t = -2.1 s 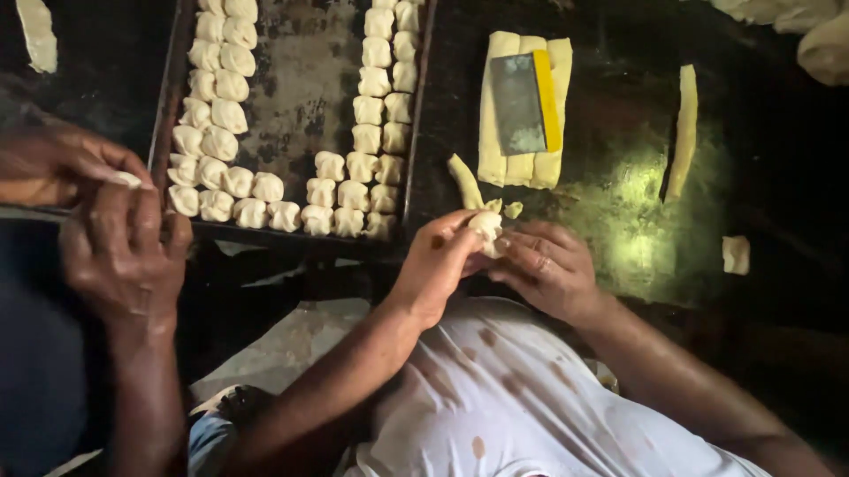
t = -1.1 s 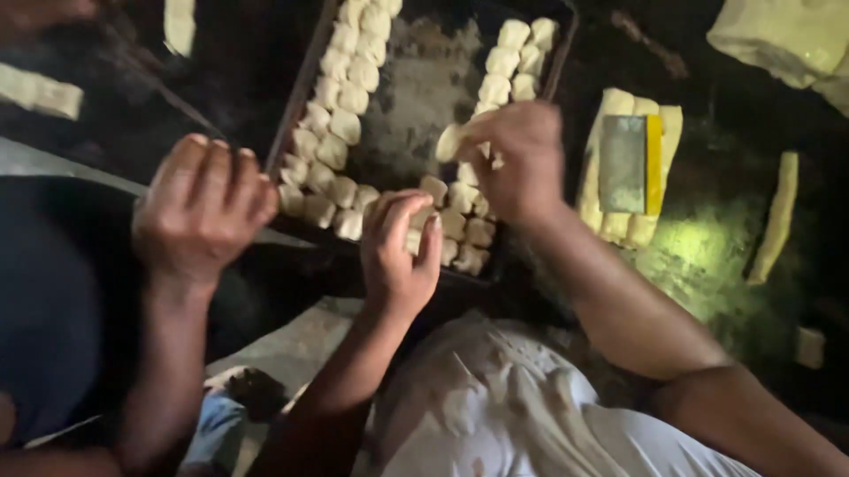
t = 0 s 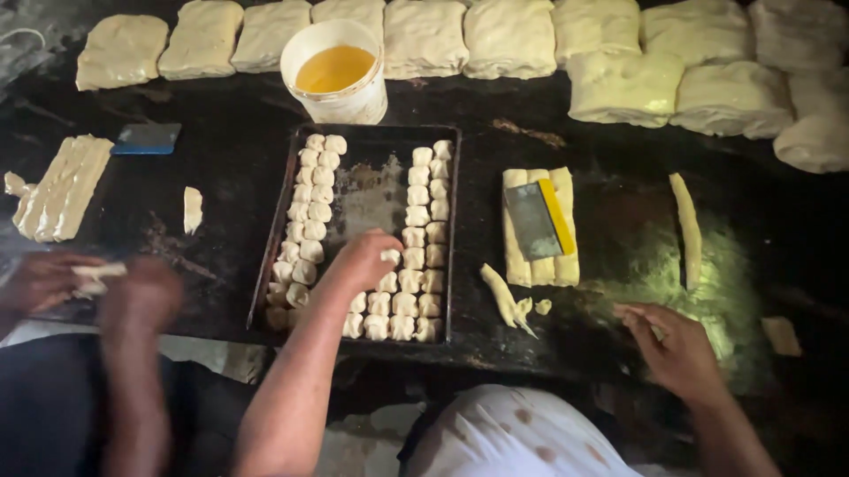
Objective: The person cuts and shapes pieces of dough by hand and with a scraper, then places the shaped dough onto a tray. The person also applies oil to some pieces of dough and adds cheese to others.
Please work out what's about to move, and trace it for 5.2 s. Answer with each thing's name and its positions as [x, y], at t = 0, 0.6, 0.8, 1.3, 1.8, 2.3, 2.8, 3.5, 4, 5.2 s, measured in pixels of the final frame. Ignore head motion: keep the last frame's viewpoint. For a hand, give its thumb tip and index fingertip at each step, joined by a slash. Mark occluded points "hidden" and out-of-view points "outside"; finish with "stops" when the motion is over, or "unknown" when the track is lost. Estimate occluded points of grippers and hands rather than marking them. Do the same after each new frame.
yellow-handled metal dough scraper: [539, 220] [545, 227] [528, 219] [591, 339] [566, 305] [574, 246] [497, 234] stops
folded dough ball: [390, 256] hidden hidden hidden hidden [416, 258] [417, 257] [367, 262] stops
small dough piece: [781, 335] [781, 335] [781, 335] [781, 335] [781, 335] [781, 335] [781, 335] [781, 335] [793, 359] [480, 290]
short torn dough strip: [500, 294] [500, 294] [500, 294] [500, 294] [500, 294] [500, 294] [500, 294] [500, 294] [500, 294] [473, 274]
left hand: [391, 264]/[399, 251] [573, 360]/[576, 344] [560, 351]/[559, 331] [563, 353]/[550, 346] [548, 377]/[543, 373] [418, 261]/[419, 248] [416, 257]/[423, 252] [438, 250]/[443, 227] [580, 335]/[582, 312] [485, 296]/[475, 286]
right hand: [631, 321]/[622, 309] [554, 250]/[567, 217] [524, 226]/[553, 185] [598, 350]/[610, 325] [581, 327]/[591, 299] [594, 237]/[616, 201] [653, 296]/[653, 273] outside [809, 382]/[814, 367] [520, 318]/[520, 283]

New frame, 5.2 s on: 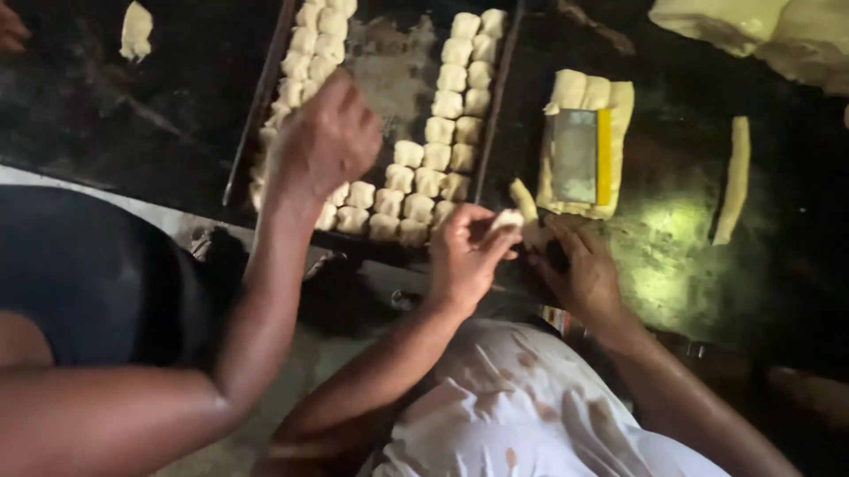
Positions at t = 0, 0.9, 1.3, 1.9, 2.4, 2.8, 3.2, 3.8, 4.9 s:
small dough piece: [507, 223] [482, 194] [516, 223] [552, 237] [566, 254] [563, 247] [511, 232] [395, 130] [357, 125]
short torn dough strip: [527, 209] [516, 237] [483, 222] stops
left hand: [512, 231]/[500, 217] [490, 198]/[485, 189] [519, 228]/[519, 211] [554, 249]/[571, 238] [562, 257]/[552, 254] [561, 273]/[563, 225] [518, 243]/[522, 232] [394, 233]/[376, 196] [348, 140]/[343, 126]
right hand: [536, 258]/[547, 220] [558, 270]/[553, 257] [580, 259]/[577, 246] [563, 256]/[578, 238] [570, 253]/[571, 241] [570, 249]/[582, 237] [536, 273]/[537, 265] [407, 129]/[407, 115] [440, 103]/[430, 73]

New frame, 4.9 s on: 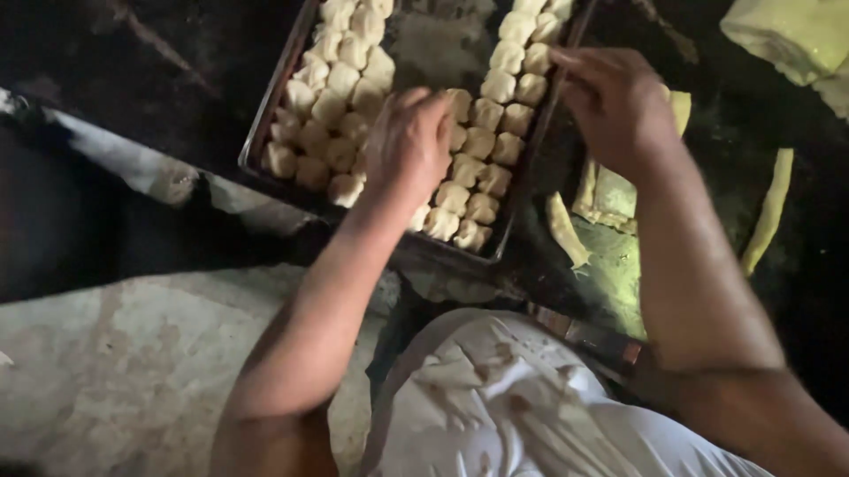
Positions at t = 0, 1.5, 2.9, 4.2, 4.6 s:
small dough piece: [458, 103] [490, 134] stops
long wide dough strip: [678, 113] [649, 194] [782, 393] [777, 375] [770, 367]
left hand: [446, 120]/[444, 103] [627, 269]/[640, 228] [771, 386]/[747, 377] [724, 354]/[706, 354] [709, 346]/[697, 335]
right hand: [560, 98]/[557, 61] [692, 183]/[705, 162] outside [749, 389]/[777, 370] [705, 378]/[725, 356]

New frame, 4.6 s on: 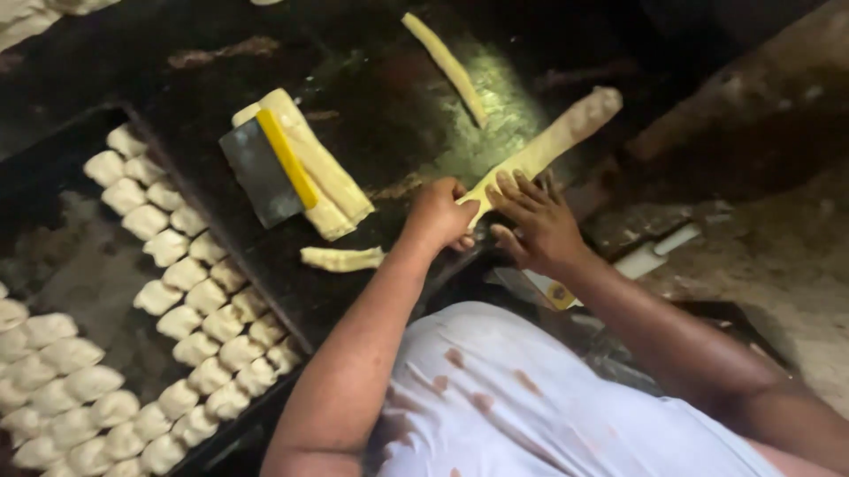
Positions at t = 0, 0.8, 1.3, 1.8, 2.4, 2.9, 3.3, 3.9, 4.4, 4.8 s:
yellow-handled metal dough scraper: [268, 168] [268, 168] [249, 169] [375, 104] [452, 216] [511, 172] [593, 124] [609, 88] [401, 117] [385, 124]
long wide dough strip: [537, 154] [510, 181] [508, 172] stops
small dough piece: hidden hidden hidden hidden hidden [434, 246] [434, 246] [433, 251] [435, 259] [332, 242]
left hand: [478, 201]/[469, 200] [388, 251]/[380, 227] [308, 318]/[287, 300] [329, 301]/[312, 284] [417, 248]/[405, 224] [417, 247]/[409, 228] [424, 241]/[420, 225] [428, 242]/[417, 224] [419, 257]/[413, 241] [314, 270]/[314, 249]
right hand: [502, 222]/[497, 192] [446, 291]/[429, 249] [279, 154]/[266, 106] [372, 106]/[373, 55] [461, 216]/[469, 179] [545, 165]/[551, 141] [603, 123]/[606, 99] [614, 84]/[627, 57] [421, 168]/[415, 132] [348, 272]/[331, 256]

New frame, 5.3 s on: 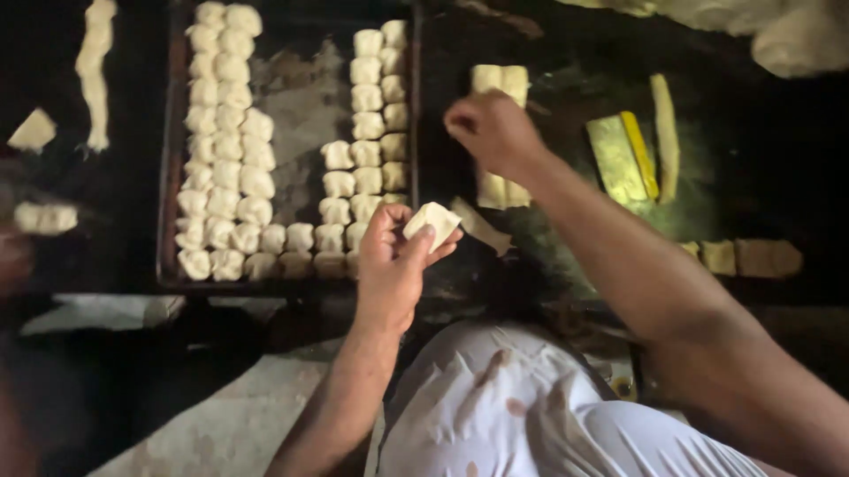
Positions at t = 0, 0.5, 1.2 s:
small dough piece: [432, 224] [487, 227] [516, 231]
tiny dough scrap: [458, 125] [484, 216] hidden
left hand: [429, 226]/[421, 213] [492, 237]/[497, 232] [507, 238]/[509, 232]
right hand: [461, 140]/[454, 125] [487, 222]/[486, 209] [523, 232]/[529, 227]

